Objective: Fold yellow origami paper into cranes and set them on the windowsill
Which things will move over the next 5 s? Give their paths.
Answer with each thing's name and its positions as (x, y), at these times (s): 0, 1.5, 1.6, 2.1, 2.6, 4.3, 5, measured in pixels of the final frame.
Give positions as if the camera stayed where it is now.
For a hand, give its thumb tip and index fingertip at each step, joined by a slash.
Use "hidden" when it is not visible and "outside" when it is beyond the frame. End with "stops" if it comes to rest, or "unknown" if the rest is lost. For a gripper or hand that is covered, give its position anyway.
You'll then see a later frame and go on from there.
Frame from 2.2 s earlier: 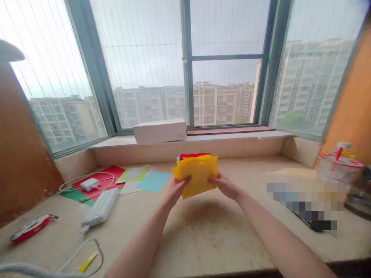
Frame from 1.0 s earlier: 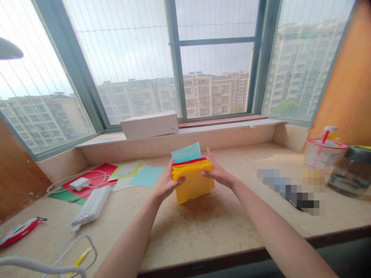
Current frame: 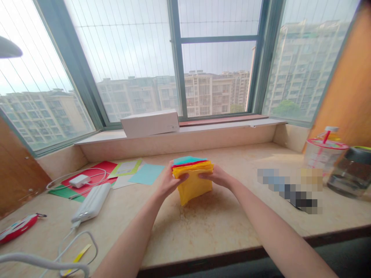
stack of colored origami paper: (193, 179) (198, 176) (198, 177) (199, 158) (183, 161) (189, 173) (194, 165)
left hand: (188, 174)/(183, 164) (194, 177)/(196, 173) (193, 176)/(196, 172) (184, 164)/(179, 160) (184, 165)/(186, 165) (181, 164)/(183, 166) (188, 168)/(189, 172)
right hand: (200, 177)/(196, 170) (208, 156)/(207, 160) (209, 156)/(207, 159) (207, 158)/(205, 163) (184, 185)/(180, 171) (200, 165)/(197, 164) (201, 164)/(203, 160)

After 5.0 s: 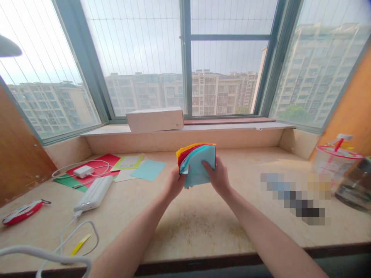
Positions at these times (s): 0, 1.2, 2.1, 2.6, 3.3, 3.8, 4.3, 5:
stack of colored origami paper: (197, 164) (192, 160) (189, 168) (185, 175) (178, 170) (170, 169) stops
yellow origami sheet: hidden hidden (189, 166) (203, 163) (204, 166) (199, 162) (195, 167) (199, 173)
left hand: (191, 167)/(191, 170) (187, 164)/(187, 168) (184, 162)/(186, 161) (182, 170)/(182, 169) (176, 175)/(176, 175) (181, 162)/(181, 159) (190, 167)/(188, 164) (183, 173)/(191, 172)
right hand: (204, 163)/(205, 159) (203, 163)/(201, 165) (200, 167)/(202, 159) (209, 163)/(209, 163) (212, 164)/(210, 165) (207, 161)/(204, 158) (203, 165)/(201, 163) (207, 165)/(207, 160)

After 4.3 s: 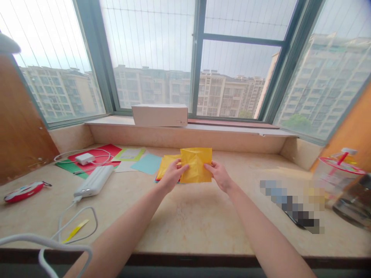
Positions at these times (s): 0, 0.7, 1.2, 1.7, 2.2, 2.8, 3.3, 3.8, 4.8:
yellow origami sheet: (196, 165) (199, 172) (196, 177) (197, 167) (196, 173) (199, 172) (197, 176) (197, 173) (195, 166)
left hand: (191, 165)/(189, 162) (183, 170)/(191, 170) (195, 172)/(191, 180) (193, 165)/(194, 167) (192, 164)/(195, 171) (198, 171)/(197, 180) (196, 175)/(190, 184) (197, 170)/(190, 181) (191, 162)/(192, 167)
right hand: (204, 165)/(202, 163) (208, 165)/(208, 160) (203, 165)/(204, 157) (201, 166)/(202, 163) (202, 168)/(199, 171) (204, 162)/(201, 168) (198, 166)/(196, 169) (199, 165)/(194, 169) (203, 161)/(200, 166)

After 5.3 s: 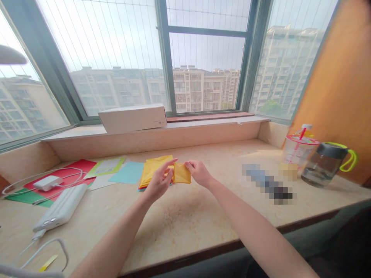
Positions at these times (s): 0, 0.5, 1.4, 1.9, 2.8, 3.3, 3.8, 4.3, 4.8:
yellow origami sheet: (181, 173) (183, 173) (179, 174) (165, 156) (172, 159) (168, 156) (170, 158) (172, 161) (173, 161)
left hand: (175, 169)/(178, 161) (175, 169)/(178, 163) (174, 170)/(175, 174) (166, 163)/(164, 162) (180, 170)/(180, 172) (172, 164)/(173, 166) (173, 166)/(174, 166) stops
right hand: (184, 162)/(187, 172) (185, 161)/(186, 170) (186, 160)/(184, 156) (182, 175)/(173, 165) (183, 162)/(185, 163) (185, 161)/(185, 163) (184, 162)/(184, 161) (181, 166)/(180, 165) (183, 163)/(185, 166)

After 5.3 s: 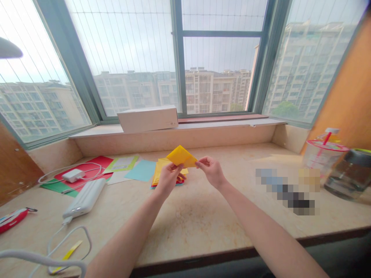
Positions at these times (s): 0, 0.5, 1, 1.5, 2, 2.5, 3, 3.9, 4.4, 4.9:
yellow origami sheet: (182, 158) (184, 159) (187, 161) (178, 156) (180, 157) (184, 161) (193, 167) (190, 160) (190, 158) (189, 163)
left hand: (185, 165)/(185, 166) (187, 166)/(186, 168) (190, 169)/(190, 172) (183, 163)/(184, 170) (184, 164)/(185, 171) (187, 167)/(187, 175) (183, 164)/(188, 163) (192, 171)/(192, 170) (189, 167)/(188, 171) (187, 166)/(184, 165)
right hand: (195, 162)/(198, 164) (196, 162)/(193, 160) (197, 162)/(195, 166) (200, 159)/(193, 166) (197, 162)/(194, 174) (193, 167)/(192, 159) (194, 172)/(193, 167) (198, 161)/(197, 162) (197, 161)/(199, 155) (192, 167)/(191, 169)

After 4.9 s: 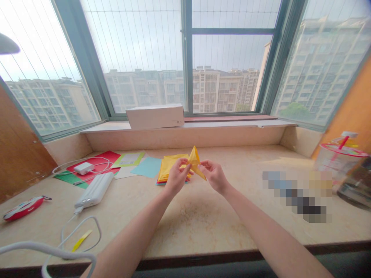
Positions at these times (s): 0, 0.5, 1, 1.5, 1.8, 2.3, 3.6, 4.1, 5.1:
yellow origami sheet: (195, 161) (195, 168) (195, 167) (192, 172) (193, 171) (196, 171) (196, 172) (195, 173) (191, 172)
right hand: (198, 165)/(197, 167) (196, 168)/(197, 164) (199, 165)/(196, 164) (194, 174)/(193, 163) (200, 168)/(193, 165) (203, 168)/(195, 165) (201, 164)/(199, 162) (201, 165)/(198, 163) (197, 168)/(196, 165)

